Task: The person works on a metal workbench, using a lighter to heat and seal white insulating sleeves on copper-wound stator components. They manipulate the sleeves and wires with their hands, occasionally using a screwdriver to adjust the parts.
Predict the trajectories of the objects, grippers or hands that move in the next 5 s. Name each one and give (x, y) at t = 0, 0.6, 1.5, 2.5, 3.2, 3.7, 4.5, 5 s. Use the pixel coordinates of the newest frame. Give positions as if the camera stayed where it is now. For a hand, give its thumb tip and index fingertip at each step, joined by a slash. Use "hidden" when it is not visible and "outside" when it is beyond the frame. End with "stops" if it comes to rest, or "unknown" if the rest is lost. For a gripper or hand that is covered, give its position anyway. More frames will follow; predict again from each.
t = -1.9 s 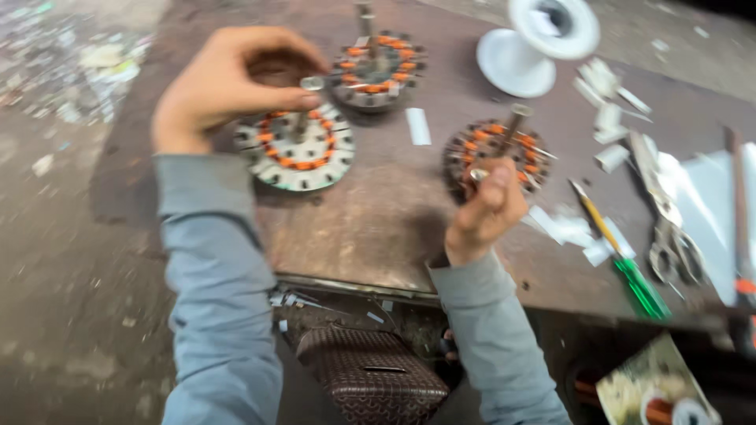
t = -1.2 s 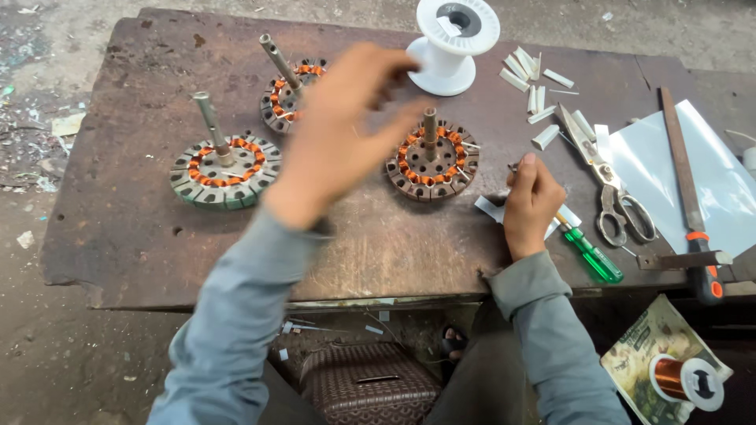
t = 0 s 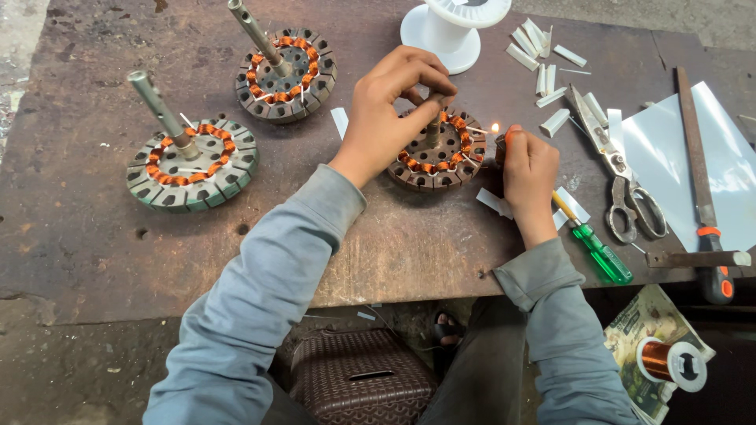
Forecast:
yellow lighter: (501, 150) (501, 149) (501, 150) (498, 171) (489, 176) (503, 170) (527, 153) (534, 149)
left hand: (439, 100)/(448, 89) (443, 98)/(448, 88) (441, 99)/(446, 90) (441, 91)/(447, 49) (438, 92)/(441, 47) (436, 93)/(443, 50) (424, 91)/(424, 67) (450, 107)/(461, 82)
right hand: (515, 127)/(515, 157) (516, 127)/(514, 156) (516, 127)/(516, 158) (515, 150)/(511, 176) (505, 156)/(500, 180) (524, 147)/(507, 177) (549, 150)/(538, 146) (562, 137)/(528, 156)

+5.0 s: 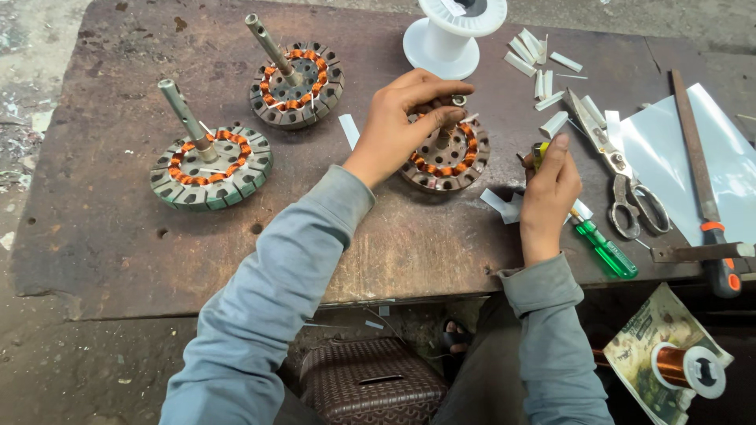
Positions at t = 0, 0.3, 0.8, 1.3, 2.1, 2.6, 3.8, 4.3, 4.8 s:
yellow lighter: (537, 153) (535, 155) (522, 151) (526, 165) (513, 171) (524, 179) stops
left hand: (457, 115)/(466, 91) (460, 115)/(469, 95) (445, 107)/(463, 91) (403, 98)/(413, 86) (412, 187)/(433, 161) (418, 195)/(411, 165) (424, 164)/(431, 139) (417, 159)/(415, 149) (414, 154)/(423, 144)
right hand: (563, 142)/(531, 161) (557, 141)/(531, 160) (533, 142)/(530, 159) (522, 148)/(533, 163) (534, 148)/(536, 156) (439, 191)/(433, 170) (441, 170)/(447, 162) (443, 166)/(441, 157) (439, 165)/(439, 155)

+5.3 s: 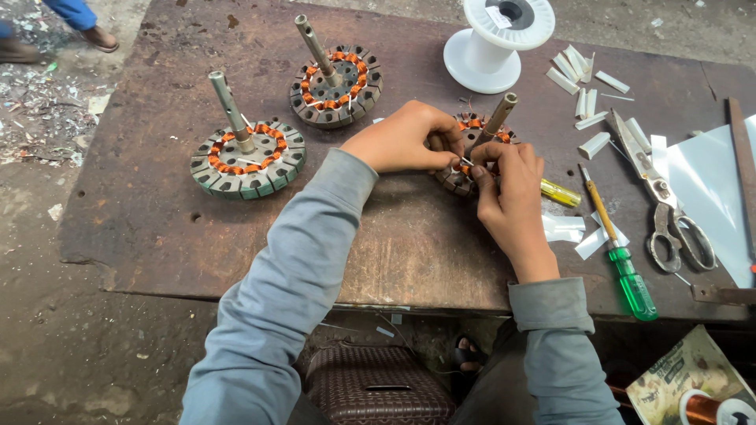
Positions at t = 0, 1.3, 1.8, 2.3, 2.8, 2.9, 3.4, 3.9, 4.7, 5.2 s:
left hand: (452, 160)/(457, 150) (456, 163)/(457, 153) (462, 166)/(466, 152) (461, 158)/(462, 150) (461, 154)/(459, 151) (461, 154)/(460, 152) (453, 164)/(456, 155) (456, 162)/(462, 157) (450, 137)/(444, 110) (464, 139)/(457, 100)
right hand: (476, 169)/(479, 157) (468, 168)/(489, 139) (478, 166)/(505, 144) (463, 173)/(495, 144) (465, 171)/(491, 152) (467, 168)/(490, 155) (468, 170)/(488, 160) (467, 174)/(488, 159) (471, 182)/(477, 166) (470, 189)/(453, 172)

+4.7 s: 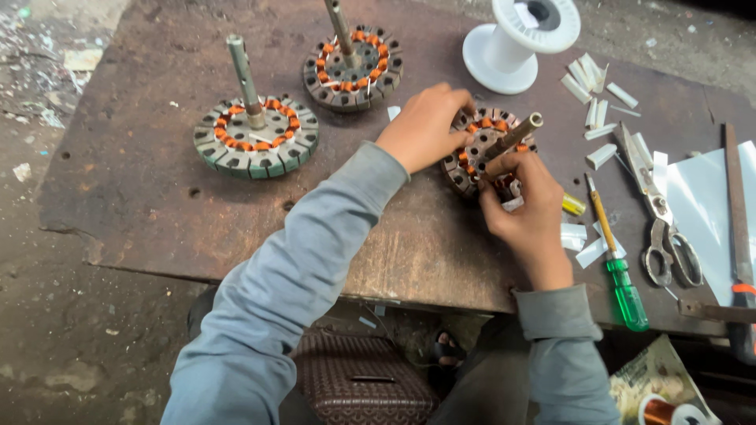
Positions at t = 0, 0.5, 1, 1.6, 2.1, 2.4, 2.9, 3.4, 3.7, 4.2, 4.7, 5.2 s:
yellow lighter: (572, 204) (572, 204) (572, 204) (572, 204) (572, 204) (561, 197) (549, 204) (546, 198) stops
left hand: (466, 140)/(464, 113) (481, 143)/(477, 104) (483, 145)/(479, 109) (478, 147)/(477, 110) (479, 144)/(478, 105) (491, 145)/(473, 110) (485, 143)/(491, 129) (481, 133)/(485, 103) (522, 171)/(527, 153) (509, 177)/(508, 160) (510, 175)/(515, 164) (506, 174)/(503, 164)
right hand: (488, 186)/(496, 171) (488, 193)/(474, 175) (486, 224)/(482, 190) (489, 222)/(489, 184) (554, 211)/(583, 194) (564, 192)/(586, 163) (545, 197)/(552, 180) (531, 192)/(539, 183) (534, 181)/(546, 173) (535, 178)/(536, 142) (534, 168)/(536, 142) (526, 173)/(525, 152)

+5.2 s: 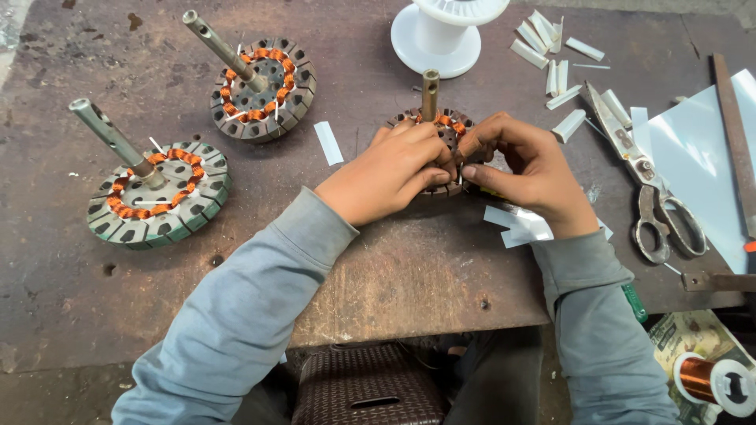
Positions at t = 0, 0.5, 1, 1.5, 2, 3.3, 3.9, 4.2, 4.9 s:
left hand: (446, 180)/(442, 167) (455, 179)/(445, 165) (464, 188)/(457, 172) (465, 193)/(457, 179) (462, 189)/(451, 175) (432, 150)/(425, 140) (427, 137)/(406, 141) (429, 185)/(427, 150) (415, 151)/(421, 139)
right hand: (469, 174)/(464, 150) (470, 158)/(465, 137) (474, 166)/(470, 141) (473, 169)/(474, 143) (473, 170)/(469, 149) (450, 157)/(450, 139) (445, 169)/(449, 154) (451, 168)/(447, 151) (449, 168)/(454, 155)

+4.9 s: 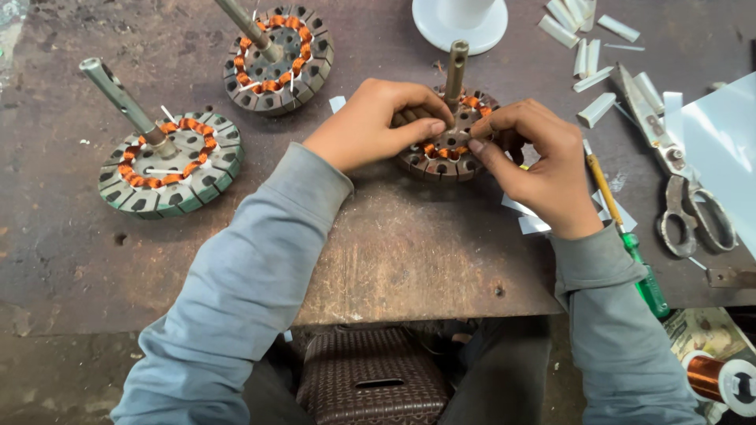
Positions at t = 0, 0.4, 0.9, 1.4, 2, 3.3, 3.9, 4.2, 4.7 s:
left hand: (441, 129)/(446, 117) (444, 133)/(446, 124) (444, 134)/(433, 132) (450, 128)/(439, 143) (440, 140)/(437, 120) (441, 159)/(443, 137) (452, 150)/(449, 138) (454, 153)/(458, 130) (463, 130)/(458, 130)
right hand: (476, 147)/(482, 133) (478, 147)/(480, 139) (476, 152)/(476, 144) (477, 151)/(478, 143) (475, 150)/(479, 139) (475, 147)/(482, 138) (478, 146)/(488, 132) (485, 145)/(495, 128) (481, 135)/(500, 112)

